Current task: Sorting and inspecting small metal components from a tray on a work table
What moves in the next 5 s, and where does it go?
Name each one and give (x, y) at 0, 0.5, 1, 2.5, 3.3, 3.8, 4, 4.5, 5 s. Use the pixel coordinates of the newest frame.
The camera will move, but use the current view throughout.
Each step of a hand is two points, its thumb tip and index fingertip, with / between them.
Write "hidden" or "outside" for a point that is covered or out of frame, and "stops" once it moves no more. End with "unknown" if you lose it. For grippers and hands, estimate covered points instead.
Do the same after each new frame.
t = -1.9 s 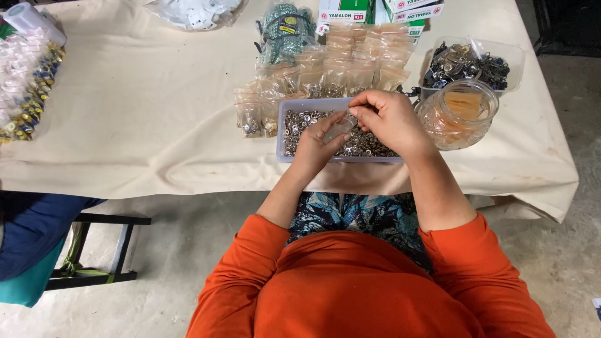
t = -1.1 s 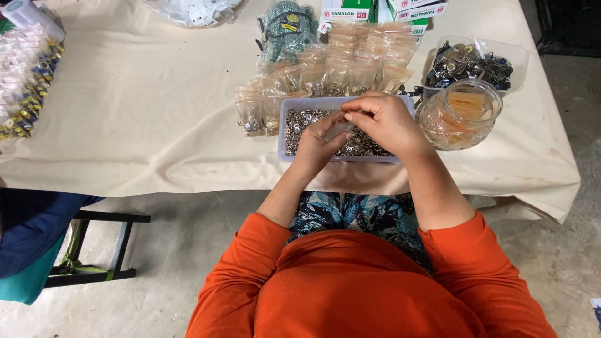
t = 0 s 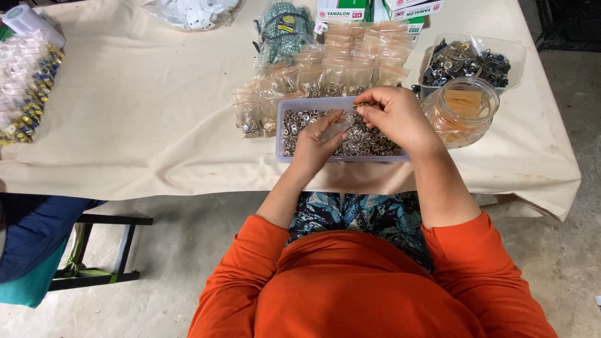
small clear zip bag: (336, 128) (338, 129) (337, 128) (333, 129) (335, 130) (322, 123) (321, 123) (332, 128) (337, 129)
pinch of small metal snaps: (358, 105) (350, 111) (349, 113) hidden hidden hidden hidden hidden hidden
left hand: (346, 136)/(342, 110) (347, 138)/(344, 111) (346, 137)/(343, 112) (344, 135)/(340, 110) (348, 136)/(345, 111) (335, 128)/(328, 103) (332, 127)/(325, 102) (342, 134)/(338, 109) (346, 136)/(343, 111)
right hand: (363, 111)/(357, 103) (356, 115)/(349, 107) (355, 115)/(349, 108) (367, 117)/(366, 112) (353, 120)/(350, 115) (348, 130)/(341, 124) (338, 154)/(330, 144) (364, 122)/(364, 114) (367, 113)/(362, 106)

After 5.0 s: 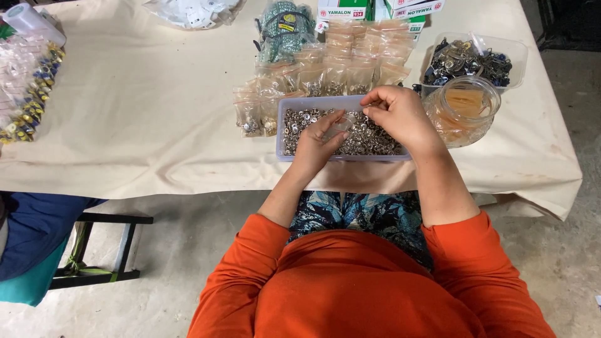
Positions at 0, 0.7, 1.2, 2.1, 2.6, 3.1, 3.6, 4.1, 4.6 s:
left hand: (347, 135)/(344, 110) (350, 135)/(348, 111) (350, 135)/(346, 112) (346, 133)/(342, 108) (348, 135)/(345, 110) (349, 135)/(346, 111) (349, 134)/(345, 110) (349, 134)/(344, 111) (356, 149)/(341, 101)
right hand: (368, 113)/(363, 105) (353, 116)/(346, 113) (350, 115)/(342, 114) (363, 145)/(362, 140) (362, 112)/(360, 110) (356, 114)/(351, 109) (352, 111)/(345, 108) (349, 116)/(342, 110) (358, 117)/(355, 118)

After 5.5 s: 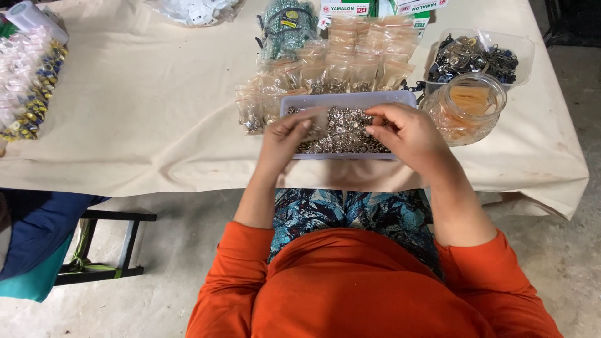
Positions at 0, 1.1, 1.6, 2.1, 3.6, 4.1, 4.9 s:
small clear zip bag: (313, 125) (250, 120) stops
small clear zip bag: hidden (478, 100) (480, 97) (364, 136) (365, 170) (363, 194) (324, 152)
left hand: (316, 126)/(321, 117) (250, 126)/(228, 111) (243, 124)/(220, 111) (337, 111)/(380, 119) (368, 158)/(376, 148) (365, 199)/(378, 182) (322, 151)/(334, 132)
right hand: (372, 131)/(365, 118) (499, 101)/(493, 93) (511, 92)/(507, 93) (382, 157)/(382, 155) (369, 169)/(362, 164) (366, 200)/(367, 206) (364, 130)/(357, 121)

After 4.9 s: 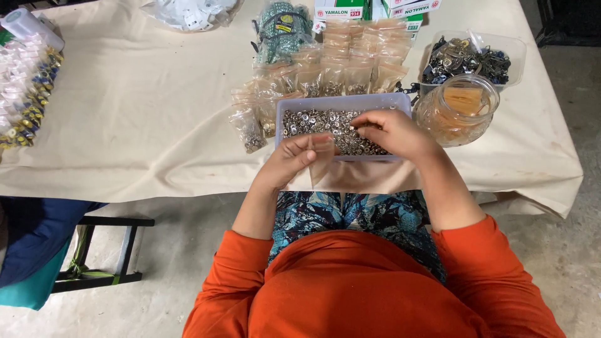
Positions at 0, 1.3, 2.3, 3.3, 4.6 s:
small clear zip bag: (320, 156) (325, 132) (334, 130) (324, 128) (332, 124)
left hand: (318, 154)/(330, 136) (337, 140)/(331, 118) (345, 140)/(338, 117) (338, 135)/(330, 113) (346, 130)/(339, 110)
right hand: (360, 133)/(352, 124) (362, 120)/(360, 115) (349, 117)/(344, 111) (358, 149)/(354, 128) (345, 111)/(338, 103)

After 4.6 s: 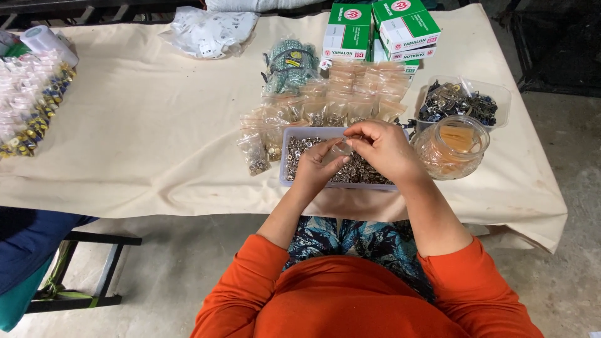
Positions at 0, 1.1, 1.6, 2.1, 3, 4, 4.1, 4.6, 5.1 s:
right hand: (351, 142)/(345, 135) (362, 156)/(359, 152) (356, 140)/(350, 136) (349, 143)/(344, 139) (357, 174)/(354, 169) (351, 144)/(346, 136) (352, 143)/(347, 135) (348, 141)/(343, 134) (348, 143)/(341, 133)

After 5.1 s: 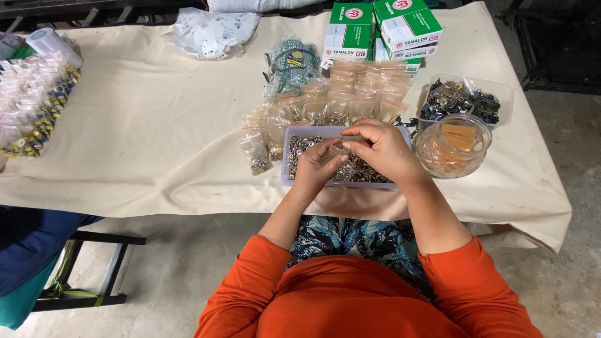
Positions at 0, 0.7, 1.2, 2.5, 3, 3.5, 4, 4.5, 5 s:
pinch of small metal snaps: hidden hidden hidden hidden hidden hidden (363, 128) (354, 133) (349, 138)
right hand: (349, 142)/(342, 132) (363, 156)/(357, 158) (364, 137)/(355, 133) (349, 145)/(336, 145) (367, 180)/(372, 169) (361, 164)/(360, 160) (363, 135)/(365, 126) (357, 138)/(357, 127) (355, 140)/(351, 133)

